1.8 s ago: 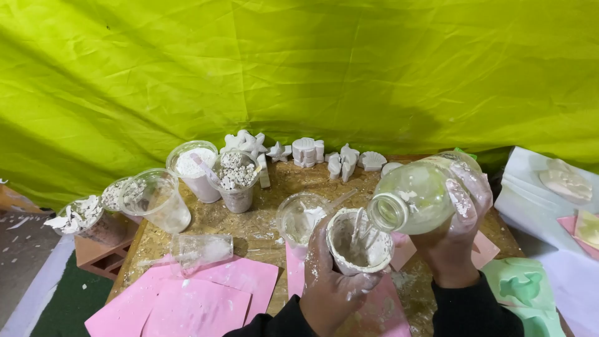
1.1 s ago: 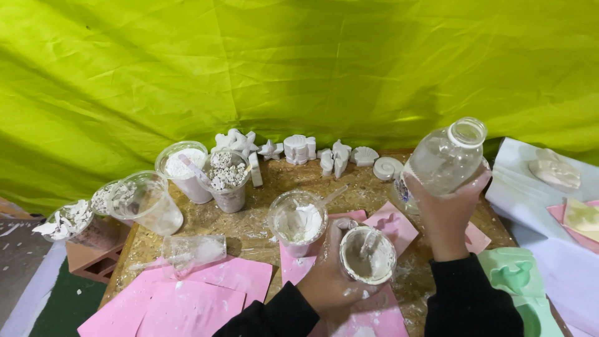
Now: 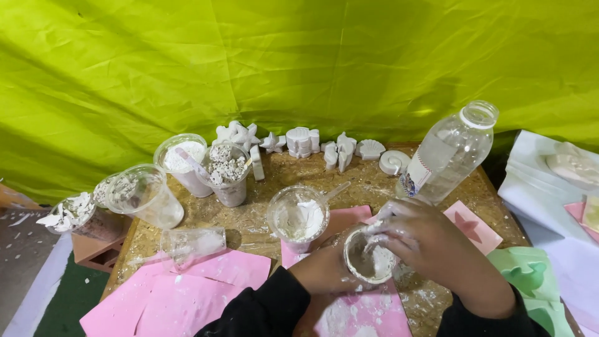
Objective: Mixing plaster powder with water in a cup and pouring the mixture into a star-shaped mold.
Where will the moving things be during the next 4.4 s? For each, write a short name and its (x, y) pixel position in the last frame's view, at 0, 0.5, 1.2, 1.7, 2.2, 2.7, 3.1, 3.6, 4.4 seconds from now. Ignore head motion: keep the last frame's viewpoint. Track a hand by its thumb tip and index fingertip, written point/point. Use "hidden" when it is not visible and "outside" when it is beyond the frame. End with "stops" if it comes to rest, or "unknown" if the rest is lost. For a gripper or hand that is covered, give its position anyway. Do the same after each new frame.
plaster-coated mixing cup: (370, 256) (357, 239) (360, 240) (358, 235) stops
plaster-coated stirring stick: (373, 237) (373, 224) (363, 229) (366, 233) (365, 233) (360, 230) (372, 230) (368, 222) (366, 224)
left hand: (379, 290)/(379, 228) (368, 261)/(358, 223) (366, 261)/(357, 226) (369, 259)/(360, 226) (371, 259)/(362, 228) (370, 257)/(362, 228) (371, 253)/(362, 227) stops
right hand: (377, 238)/(371, 238) (386, 232)/(392, 223) (376, 240)/(374, 223) (369, 240)/(367, 242) (369, 243)/(373, 247) (364, 235)/(375, 240) (381, 234)/(382, 235) (381, 228)/(377, 219) (373, 227)/(370, 222)

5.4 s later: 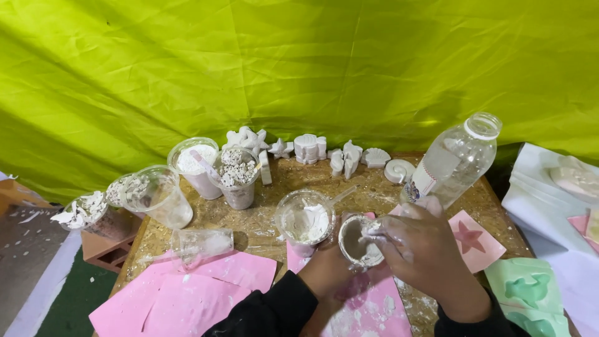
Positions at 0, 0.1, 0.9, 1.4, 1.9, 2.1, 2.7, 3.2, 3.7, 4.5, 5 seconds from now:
plaster-coated stirring stick: (369, 235) (363, 238) (362, 234) (368, 227) (371, 237) (363, 231) (364, 233) (376, 231) (368, 230) (379, 234) (388, 236)
left hand: (380, 250)/(372, 235) (381, 248)/(374, 234) (377, 247)/(371, 236) (378, 243)/(373, 234) (378, 242)/(373, 236) (374, 243)/(371, 239) (367, 241)/(366, 224) (374, 244)/(371, 222) (371, 247)/(364, 229) (367, 246)/(360, 215) (376, 250)/(365, 217)
right hand: (380, 237)/(384, 235) (366, 248)/(362, 242) (366, 244)/(364, 238) (376, 236)/(377, 230) (370, 242)/(379, 241) (371, 234)/(372, 231) (361, 240)/(374, 230) (382, 238)/(393, 238) (367, 238)/(372, 225) (392, 236)/(393, 234) (391, 243)/(411, 240)

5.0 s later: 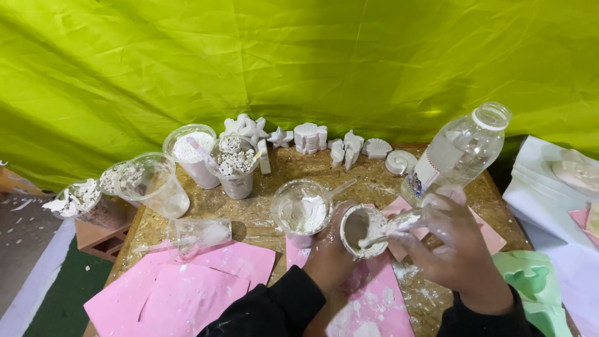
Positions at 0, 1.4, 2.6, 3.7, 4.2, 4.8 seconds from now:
plaster-coated stirring stick: (390, 229) (370, 224) (388, 227) (377, 235) (376, 230) (382, 231)
left hand: (377, 243)/(366, 211) (373, 242)/(355, 202) (376, 245)/(372, 210) (373, 241)/(367, 213) (371, 241)/(361, 209) (377, 247)/(365, 207)
right hand: (394, 236)/(414, 233) (375, 226)/(392, 238) (391, 236)/(398, 234) (377, 239)/(389, 248) (380, 231)/(383, 232) (377, 233)/(395, 240)

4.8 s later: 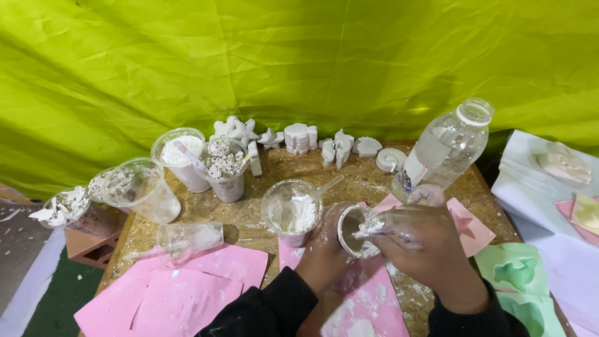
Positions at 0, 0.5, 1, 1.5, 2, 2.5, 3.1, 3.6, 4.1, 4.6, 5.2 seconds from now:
plaster-coated mixing cup: (360, 232) (355, 226) (362, 239) (366, 239) (368, 252) (368, 260) (368, 264) (374, 263) (374, 265) (369, 261) (367, 268)
plaster-coated stirring stick: (370, 229) (366, 223) (374, 237) (380, 241) (385, 258) (387, 279) (395, 281) (410, 275) (411, 283) (407, 279) (406, 283)
pink square silicone mold: (387, 204) (389, 208) (391, 211) (376, 293) (369, 301) stops
left hand: (368, 245)/(355, 206) (364, 242)/(347, 210) (373, 262)/(362, 221) (386, 257)/(362, 215) (376, 263)/(376, 231) (347, 257)/(365, 226) (337, 241)/(374, 231) (356, 243)/(375, 233) (359, 243)/(376, 242) (351, 250)/(373, 243) (354, 245)/(375, 251)
right hand: (366, 231)/(383, 238) (365, 234)/(380, 204) (389, 251)/(384, 230) (389, 336)/(375, 312) (424, 282)/(418, 250) (394, 287)/(401, 273) (396, 287)/(397, 284) (417, 290)/(431, 283) (412, 296)/(420, 293) (419, 291)/(426, 286) (417, 293)/(423, 291)

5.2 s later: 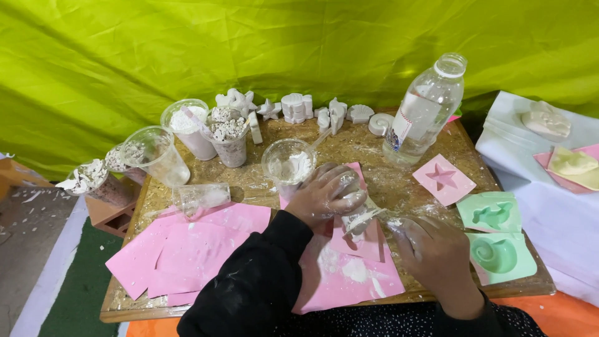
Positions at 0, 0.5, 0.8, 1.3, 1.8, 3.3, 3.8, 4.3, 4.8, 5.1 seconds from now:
plaster-coated stirring stick: (389, 221) (396, 224) (391, 220) (399, 222) (402, 225) (403, 224) (409, 221) (398, 233) (403, 234) (405, 233)
left hand: (345, 196)/(363, 196) (348, 193)/(362, 194) (353, 193)/(362, 196) (356, 194)/(359, 199) (356, 193)/(360, 195) (356, 190)/(362, 191) (356, 189)/(360, 193) (357, 192)/(359, 193) (350, 193)/(358, 191) (339, 187)/(351, 187)
right hand: (399, 228)/(404, 227) (412, 230)/(417, 240) (401, 223)/(400, 224) (412, 231)/(420, 237) (419, 233)/(424, 236) (422, 227)/(425, 229) (429, 229)/(433, 229) (409, 245)/(417, 237) (429, 244)/(438, 239) (437, 241)/(441, 237)

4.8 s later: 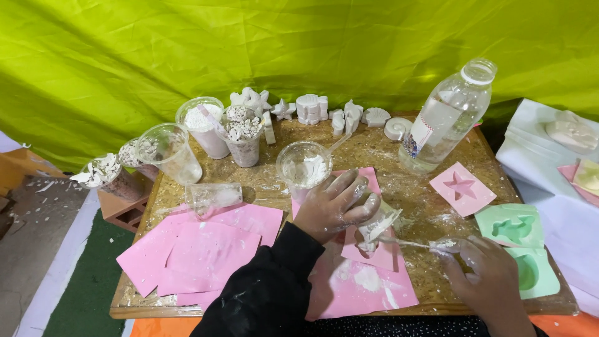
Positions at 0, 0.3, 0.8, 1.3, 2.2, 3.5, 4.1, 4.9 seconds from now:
plaster-coated mixing cup: (373, 218) (370, 214) (366, 220) (370, 233) (356, 226) (344, 216) (352, 219) (345, 218)
plaster-coated stirring stick: (416, 244) (419, 244) (416, 246) (415, 247) (416, 246) (395, 252) (410, 256) (410, 250)
left hand: (365, 201)/(375, 200) (353, 194)/(367, 195) (345, 203)/(372, 196) (377, 229)/(388, 214) (344, 225)/(355, 199) (370, 221)/(371, 178) (359, 251)/(347, 193) (347, 244)/(336, 195)
right hand: (444, 256)/(454, 252) (453, 254)/(457, 250) (429, 259)/(435, 254) (429, 254)/(425, 263) (450, 252)/(449, 260) (433, 277)/(423, 267) (457, 271)/(446, 261) (435, 264)/(433, 251)

